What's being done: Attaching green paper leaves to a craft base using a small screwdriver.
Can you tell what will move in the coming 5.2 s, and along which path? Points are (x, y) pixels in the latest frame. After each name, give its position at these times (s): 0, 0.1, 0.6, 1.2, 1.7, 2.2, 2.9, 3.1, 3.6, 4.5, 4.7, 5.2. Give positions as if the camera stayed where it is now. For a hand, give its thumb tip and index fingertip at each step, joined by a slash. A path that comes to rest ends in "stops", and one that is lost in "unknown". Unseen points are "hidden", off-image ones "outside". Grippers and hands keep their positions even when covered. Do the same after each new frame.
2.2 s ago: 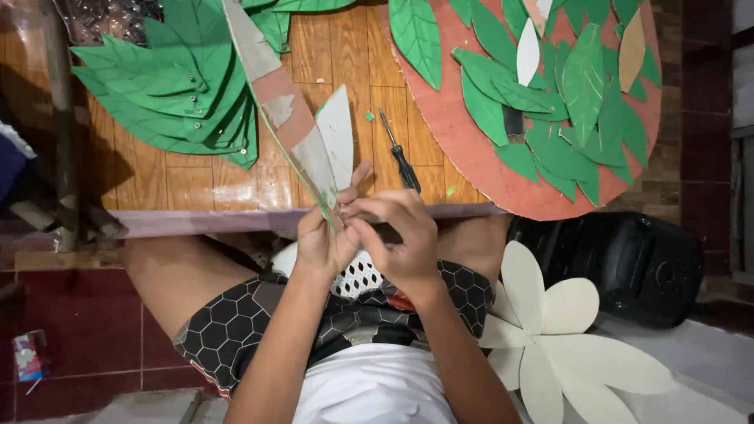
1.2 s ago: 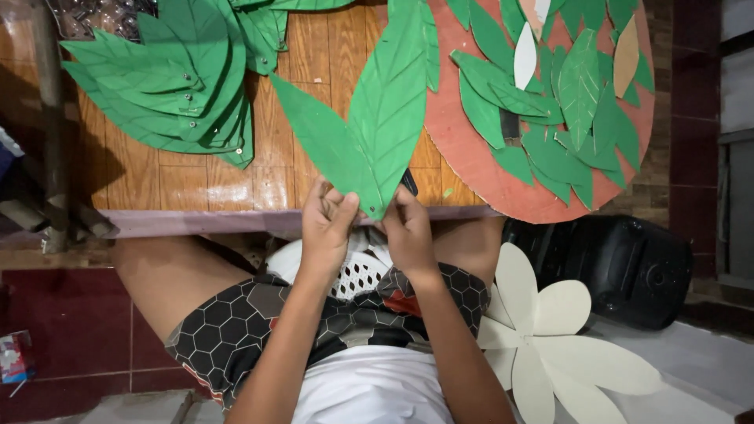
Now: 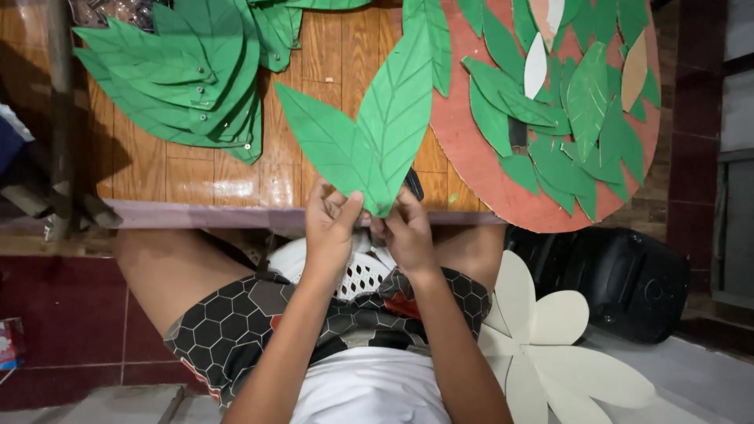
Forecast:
large green paper leaf: (397, 115) (398, 117) (387, 114) (368, 101) (424, 128) (470, 185) (472, 230) (475, 223) (444, 191) (439, 180) (440, 184) (437, 171)
green paper leaf with dark veins: (326, 141) (330, 143) (321, 145) (300, 143) (308, 141) (355, 231) (384, 282) (380, 276) (346, 244) (360, 234) (359, 234) (356, 224)
left hand: (359, 198)/(346, 174) (362, 198)/(348, 176) (352, 197)/(343, 182) (348, 191)/(326, 167) (365, 205)/(331, 168) (370, 208)/(366, 199) (375, 212)/(383, 213) (380, 205)/(388, 203) (386, 216)/(379, 203) (382, 215)/(371, 197) (383, 223)/(370, 198) (374, 206)/(375, 198)
right hand: (381, 198)/(375, 199) (381, 197)/(376, 200) (403, 197)/(377, 208) (375, 204)/(389, 186) (389, 201)/(389, 202) (375, 200)/(367, 211) (395, 207)/(391, 209) (404, 209)/(400, 210) (427, 220)/(423, 218) (377, 218)/(374, 210) (377, 214)/(375, 205) (374, 205)/(378, 188)

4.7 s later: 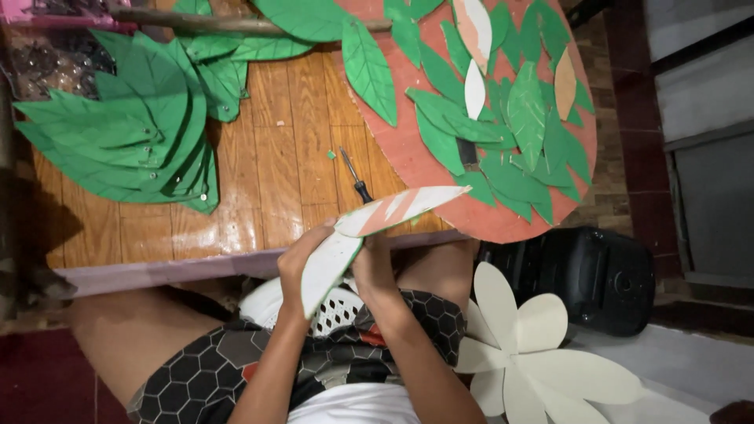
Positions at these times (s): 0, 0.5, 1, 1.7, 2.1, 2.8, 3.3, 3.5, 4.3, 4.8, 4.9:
large green paper leaf: (401, 210) (396, 197) (399, 199) (347, 160) (337, 158) (348, 158) (348, 159) (358, 159) (341, 156) (328, 154) (333, 155)
green paper leaf with dark veins: (328, 269) (323, 259) (329, 254) (293, 202) (288, 201) (297, 203) (297, 204) (304, 206) (288, 202) stops
left hand: (346, 256)/(331, 233) (335, 240)/(336, 232) (339, 238)/(339, 228) (330, 243)/(319, 229) (330, 240)/(317, 225) (329, 243)/(320, 230) (331, 238)/(323, 227) (331, 241)/(326, 231) (328, 241)/(314, 226) stops
right hand: (346, 246)/(343, 237) (341, 237)/(344, 220) (341, 235)/(339, 229) (344, 228)/(344, 247) (346, 234)/(346, 229) (342, 231)/(349, 236) (342, 225)/(344, 244) (341, 229)/(340, 244) (338, 227)/(344, 248) (348, 234)/(346, 224) (336, 232)/(346, 243)

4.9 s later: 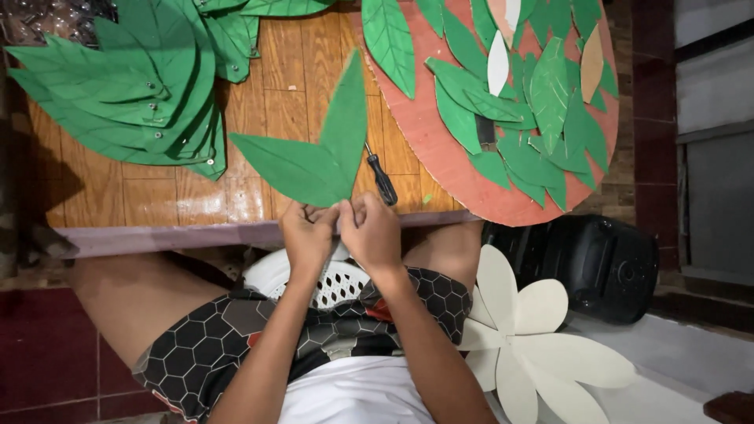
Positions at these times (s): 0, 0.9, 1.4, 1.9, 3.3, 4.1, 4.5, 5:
large green paper leaf: (345, 124) (377, 124) (343, 108) (356, 120) (386, 46) stops
green paper leaf with dark veins: (291, 168) (310, 185) (285, 175) (293, 158) (284, 140) (333, 141) (339, 148) (346, 152)
green paper leaf with pale veins: (550, 93) (550, 93) (550, 93) (550, 93) (549, 87) (488, 173) (436, 176) (421, 168)
left hand: (336, 209)/(322, 194) (339, 206)/(336, 206) (327, 208)/(317, 197) (339, 215)/(322, 197) (317, 198)/(312, 203) (362, 202)/(351, 180) (366, 219)/(351, 225) (374, 235)/(356, 223)
right hand: (344, 205)/(354, 217) (348, 202)/(343, 217) (350, 201)/(349, 209) (360, 193)/(355, 195) (539, 141)/(557, 136) (558, 121)/(565, 124) (487, 114)/(494, 127) (454, 104)/(465, 122)

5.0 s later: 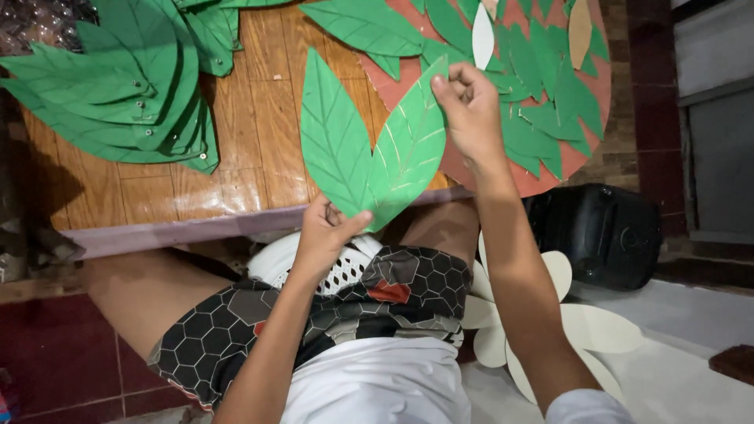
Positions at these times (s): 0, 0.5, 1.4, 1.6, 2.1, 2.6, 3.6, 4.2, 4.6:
green paper leaf with dark veins: (335, 135) (296, 128) (284, 129) (280, 129) (270, 136) (265, 141) stops
green paper leaf with pale veins: (409, 144) (372, 119) (353, 120) (348, 120) (330, 125) (321, 131) stops
left hand: (369, 215)/(350, 205) (344, 207)/(324, 188) (330, 204)/(310, 179) (330, 200)/(310, 177) (315, 194)/(287, 175) (308, 196)/(266, 179) (284, 158)/(250, 136) unknown
right hand: (436, 77)/(448, 94) (350, 191)/(365, 173) (330, 180)/(339, 165) (326, 182)/(334, 165) (321, 184)/(335, 166) (319, 194)/(332, 173) (347, 147)/(367, 129) (362, 145)/(375, 138) (364, 143)/(374, 138)

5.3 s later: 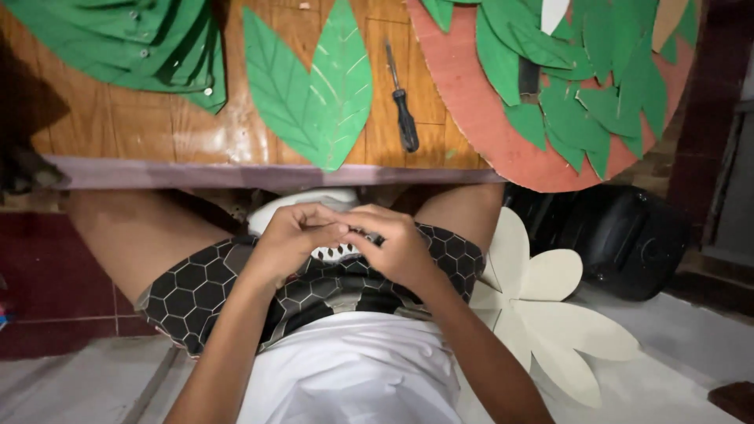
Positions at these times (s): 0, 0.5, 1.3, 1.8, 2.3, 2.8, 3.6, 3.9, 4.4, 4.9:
left hand: (350, 231)/(349, 220) (322, 170)/(322, 148) (328, 173)/(321, 149) (328, 172)/(321, 150) (327, 173)/(320, 151) (329, 169)/(322, 160) stops
right hand: (340, 231)/(332, 216) (338, 150)/(335, 145) (327, 150)/(328, 138) (334, 149)/(331, 143) (328, 154)/(322, 158) (333, 158)/(321, 163) (326, 157)/(326, 150) (331, 156)/(337, 144) (325, 162)/(321, 155) (327, 158)/(331, 148)

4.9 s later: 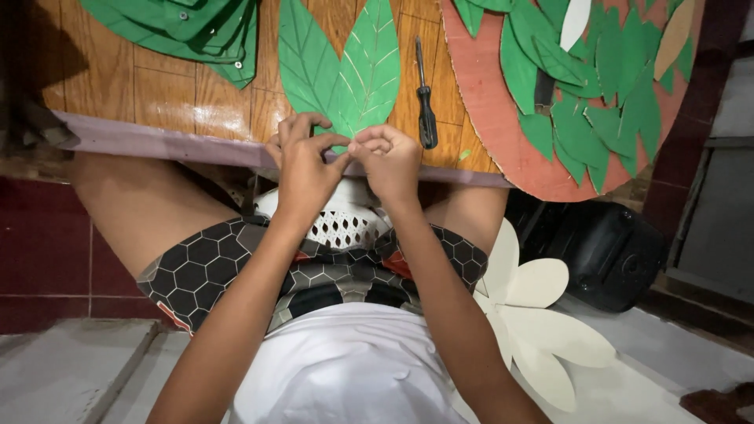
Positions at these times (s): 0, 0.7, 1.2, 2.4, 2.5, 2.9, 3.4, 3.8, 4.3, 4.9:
small black-handled screwdriver: (424, 94) (424, 94) (422, 104) (426, 143) (426, 146) (426, 152) (425, 168) (427, 167) (412, 157) (412, 150)
left hand: (353, 159)/(349, 149) (352, 159)/(348, 150) (353, 161)/(348, 151) (355, 144)/(351, 146) (357, 146)/(352, 146) (363, 152)/(355, 152) (364, 163)/(357, 165) (357, 160)/(363, 152) (348, 162)/(356, 137) (349, 162)/(358, 138)
right hand: (349, 148)/(354, 138) (358, 145)/(372, 130) (431, 119)/(430, 108) (435, 153)/(434, 137) (435, 156)/(434, 140) (436, 160)/(435, 145) (438, 174)/(434, 163) (439, 178)/(435, 164) (423, 164)/(423, 154) (422, 160)/(424, 150)

